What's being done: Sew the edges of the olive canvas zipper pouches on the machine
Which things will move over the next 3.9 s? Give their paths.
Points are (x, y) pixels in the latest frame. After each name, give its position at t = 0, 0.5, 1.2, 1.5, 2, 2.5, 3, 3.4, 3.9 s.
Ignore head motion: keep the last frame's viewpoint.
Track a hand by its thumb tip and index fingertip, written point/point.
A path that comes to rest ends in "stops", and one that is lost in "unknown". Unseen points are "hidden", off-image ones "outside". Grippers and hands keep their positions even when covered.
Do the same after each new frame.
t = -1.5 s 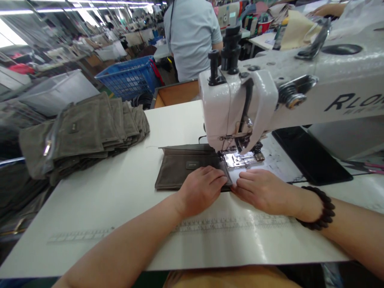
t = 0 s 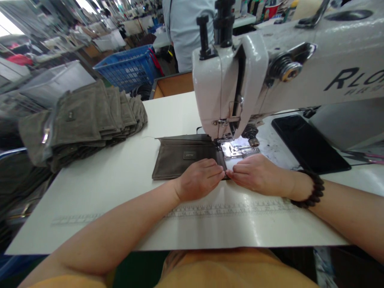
olive canvas zipper pouch: (188, 158) (189, 158) (188, 157) (188, 154) (188, 148) (188, 145) (186, 139) (183, 138) (182, 138)
left hand: (225, 178)/(223, 177) (225, 179)/(224, 176) (219, 178)/(225, 174) (219, 175)/(224, 171) (217, 169)/(222, 165) (217, 166)/(221, 162) (216, 155)/(219, 154) (214, 151)/(217, 151) (215, 149)/(216, 151)
right hand: (231, 177)/(236, 180) (234, 176)/(230, 175) (234, 182)/(234, 182) (234, 179)/(230, 177) (233, 173)/(227, 170) (232, 170)/(226, 166) (232, 167)/(225, 163) stops

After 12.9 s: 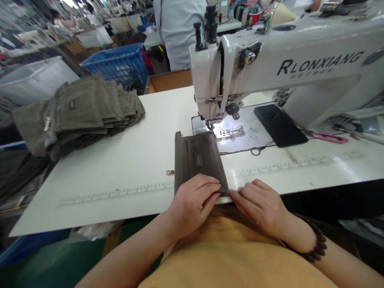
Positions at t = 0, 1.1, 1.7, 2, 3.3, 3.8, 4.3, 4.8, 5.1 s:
olive canvas zipper pouch: (200, 164) (200, 166) (199, 163) (201, 166) (200, 165) (198, 152) (194, 139) (193, 130) (192, 125)
left hand: (217, 193)/(224, 188) (223, 202)/(225, 192) (224, 203)/(227, 195) (181, 171)/(180, 159) (190, 167)/(185, 149) (189, 155)/(186, 141) (187, 142)/(186, 129) (186, 134)/(185, 121) (187, 133)/(183, 116)
right hand: (238, 200)/(229, 194) (237, 205)/(234, 203) (237, 198)/(229, 192) (240, 199)/(229, 192) (235, 192)/(224, 198) (226, 171)/(222, 181) (216, 155)/(219, 166) (215, 144)/(216, 153) (216, 142)/(213, 147)

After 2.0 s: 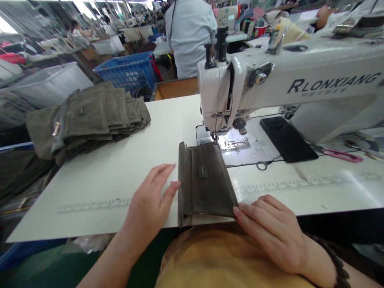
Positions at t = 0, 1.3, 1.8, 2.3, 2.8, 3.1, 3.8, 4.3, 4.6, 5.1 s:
olive canvas zipper pouch: (205, 181) (204, 178) (202, 164) (198, 150) (197, 140) (196, 136) (196, 135) (196, 135) (196, 134) (194, 129)
left hand: (185, 185)/(183, 171) (193, 180)/(189, 160) (193, 166)/(190, 151) (191, 152)/(191, 139) (190, 143)/(189, 130) (191, 143)/(188, 126) (214, 153)/(216, 154) (214, 154)/(215, 157) (211, 156)/(215, 156) (210, 149)/(213, 148)
right hand: (247, 221)/(234, 213) (240, 213)/(228, 218) (231, 187)/(227, 198) (221, 168)/(223, 180) (220, 157)/(220, 165) (221, 154)/(218, 158) (225, 152)/(221, 155) (222, 158)/(222, 162) (222, 158)/(220, 160) (220, 155)/(219, 156)

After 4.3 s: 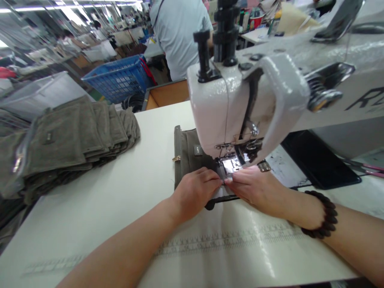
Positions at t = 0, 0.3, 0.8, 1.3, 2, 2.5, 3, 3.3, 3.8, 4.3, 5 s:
olive canvas zipper pouch: (196, 156) (195, 153) (192, 147) (191, 146) (190, 150) (189, 150) (205, 210) (204, 211) (202, 207) (191, 204) (190, 194)
left hand: (221, 184)/(222, 185) (217, 185)/(221, 183) (214, 172)/(218, 170) (213, 171)/(217, 167) (216, 172)/(217, 172) (214, 169)/(217, 168) (217, 209)/(214, 187) (229, 207)/(227, 184) (229, 212)/(225, 184) (226, 226)/(228, 202) (226, 215)/(232, 200)
right hand: (231, 186)/(231, 189) (232, 188)/(229, 186) (229, 184)/(226, 181) (230, 184)/(225, 180) (229, 185)/(226, 182) (228, 184)/(227, 182) (236, 185)/(228, 180) (241, 192)/(229, 188) (243, 191)/(229, 186) (245, 212)/(239, 207) (243, 212)/(243, 212)

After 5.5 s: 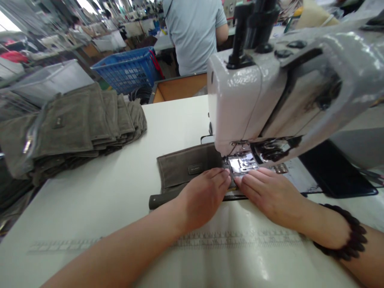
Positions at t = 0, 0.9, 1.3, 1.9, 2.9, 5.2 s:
olive canvas zipper pouch: (193, 174) (193, 163) (193, 162) (193, 163) (192, 161) (193, 164)
left hand: (224, 190)/(230, 181) (214, 175)/(228, 168) (219, 177)/(226, 175) (220, 184)/(223, 181) (222, 183)/(224, 182) (218, 182)/(222, 180)
right hand: (244, 189)/(240, 189) (242, 174)/(238, 167) (246, 187)/(237, 171) (240, 183)/(237, 182) (246, 179)/(234, 181) unknown

